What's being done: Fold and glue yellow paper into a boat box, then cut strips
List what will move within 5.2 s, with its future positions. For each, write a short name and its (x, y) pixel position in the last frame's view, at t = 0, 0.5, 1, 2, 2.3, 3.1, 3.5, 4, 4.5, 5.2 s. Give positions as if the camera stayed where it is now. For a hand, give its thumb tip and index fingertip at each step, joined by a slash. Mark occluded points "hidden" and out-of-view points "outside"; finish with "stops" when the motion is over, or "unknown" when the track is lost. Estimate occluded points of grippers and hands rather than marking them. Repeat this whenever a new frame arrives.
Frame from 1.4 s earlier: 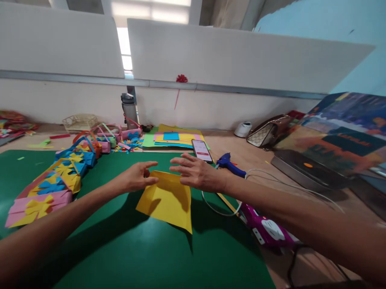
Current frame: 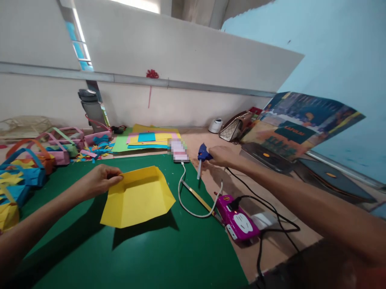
yellow folded paper box: (139, 197) (104, 226) (133, 213) (135, 211) (140, 201) (136, 203) (134, 205) (138, 205) stops
blue hot glue gun: (204, 154) (159, 177) (169, 183) (177, 186) stops
left hand: (124, 179)/(122, 185) (101, 188)/(98, 194) (111, 191)/(100, 199) (111, 228)/(108, 236) (118, 229)/(116, 237) (109, 222)/(127, 217) (122, 268)/(129, 248) (128, 287)/(131, 247) outside/(126, 251) outside/(129, 246)
right hand: (207, 161)/(210, 158) (175, 180)/(172, 178) (185, 191)/(175, 187) (157, 210)/(147, 204) (126, 262)/(122, 220) (135, 227)/(129, 214) (139, 225)/(131, 210) (140, 222)/(136, 207) (142, 220)/(136, 206) (142, 219)/(135, 205)

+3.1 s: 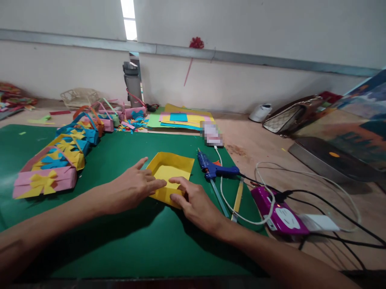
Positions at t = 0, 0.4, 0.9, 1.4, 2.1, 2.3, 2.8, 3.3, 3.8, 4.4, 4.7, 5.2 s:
left hand: (151, 184)/(165, 184) (164, 221)/(168, 208) (166, 238)/(168, 209) (164, 241)/(163, 210) (163, 240)/(165, 208) (164, 241)/(168, 206) (146, 187)/(156, 173) (149, 197)/(147, 202) (150, 188)/(157, 191) (155, 188)/(154, 194) (159, 188)/(160, 192) unknown
right hand: (173, 194)/(166, 182) (175, 194)/(168, 180) (175, 192)/(171, 179) (176, 191)/(171, 178) (177, 190)/(171, 177) (178, 188)/(171, 174) (176, 195)/(167, 185) (181, 197)/(179, 201) (176, 199)/(173, 192) (177, 199)/(170, 186) (179, 198)/(169, 188) (180, 198)/(169, 185)

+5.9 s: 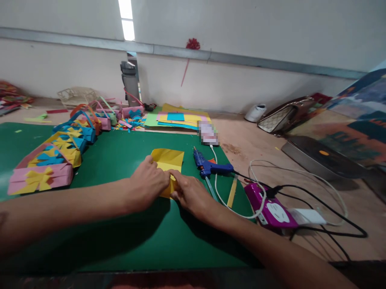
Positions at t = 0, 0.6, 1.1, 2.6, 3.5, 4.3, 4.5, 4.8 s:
left hand: (157, 184)/(161, 181) (172, 248)/(168, 209) (170, 243)/(171, 205) (162, 231)/(165, 203) (162, 226)/(164, 202) stops
right hand: (176, 193)/(165, 175) (175, 192)/(167, 170) (177, 192)/(168, 170) (170, 201)/(172, 201) (170, 193)/(174, 201) stops

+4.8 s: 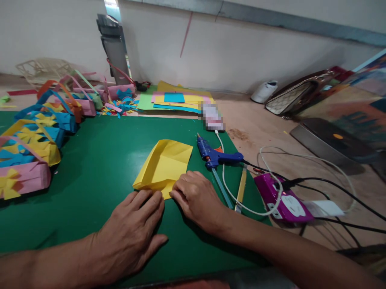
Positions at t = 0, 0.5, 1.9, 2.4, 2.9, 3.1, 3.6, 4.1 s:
right hand: (172, 189)/(176, 195) (174, 188)/(178, 192) (190, 203)/(178, 195) (180, 199)/(178, 199) (175, 197)/(175, 203) (175, 196)/(175, 202) (174, 192)/(175, 196) (173, 190)/(176, 194)

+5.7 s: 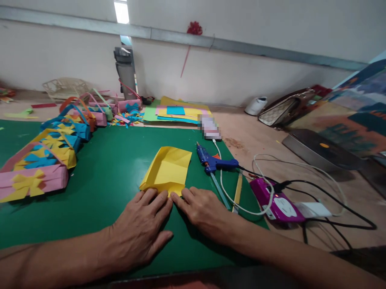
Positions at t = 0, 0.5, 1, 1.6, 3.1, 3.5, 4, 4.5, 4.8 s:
yellow folded paper box: (166, 171) (167, 172) (172, 173) (172, 172) (172, 172) (172, 173) (171, 172) (175, 175) (178, 178)
left hand: (171, 230)/(175, 203) (170, 229)/(171, 207) (165, 217)/(163, 207) (163, 216)/(167, 206) (166, 224)/(169, 206) (165, 223)/(163, 213) (164, 221)/(164, 210) (150, 192)/(157, 191) (142, 178)/(153, 183)
right hand: (185, 203)/(175, 197) (194, 204)/(185, 199) (178, 199)/(179, 205) (173, 196)/(177, 201) (182, 208)/(172, 201) (190, 200)/(185, 202) (178, 193)/(177, 197) (172, 192)/(170, 195) (216, 183)/(209, 186)

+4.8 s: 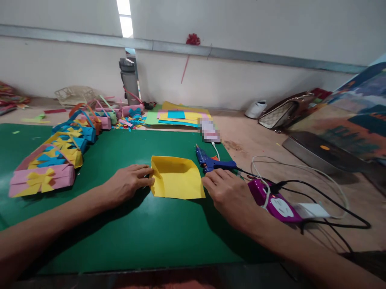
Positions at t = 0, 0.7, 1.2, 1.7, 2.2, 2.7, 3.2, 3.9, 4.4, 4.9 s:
yellow folded paper box: (176, 177) (164, 172) stops
left hand: (142, 177)/(153, 182) (135, 171)/(145, 170) (163, 209)/(166, 203) (153, 195)/(160, 195) (159, 195)/(162, 196) (159, 198)/(160, 201) (158, 194)/(157, 202) (158, 193)/(158, 200) stops
right hand: (211, 182)/(205, 185) (188, 177)/(180, 177) (182, 181)/(178, 186) (172, 178)/(172, 182) (173, 177)/(169, 178) (185, 190)/(179, 187) (183, 191)/(176, 186) (181, 193)/(173, 186) (180, 193)/(172, 188) (180, 195)/(172, 191)

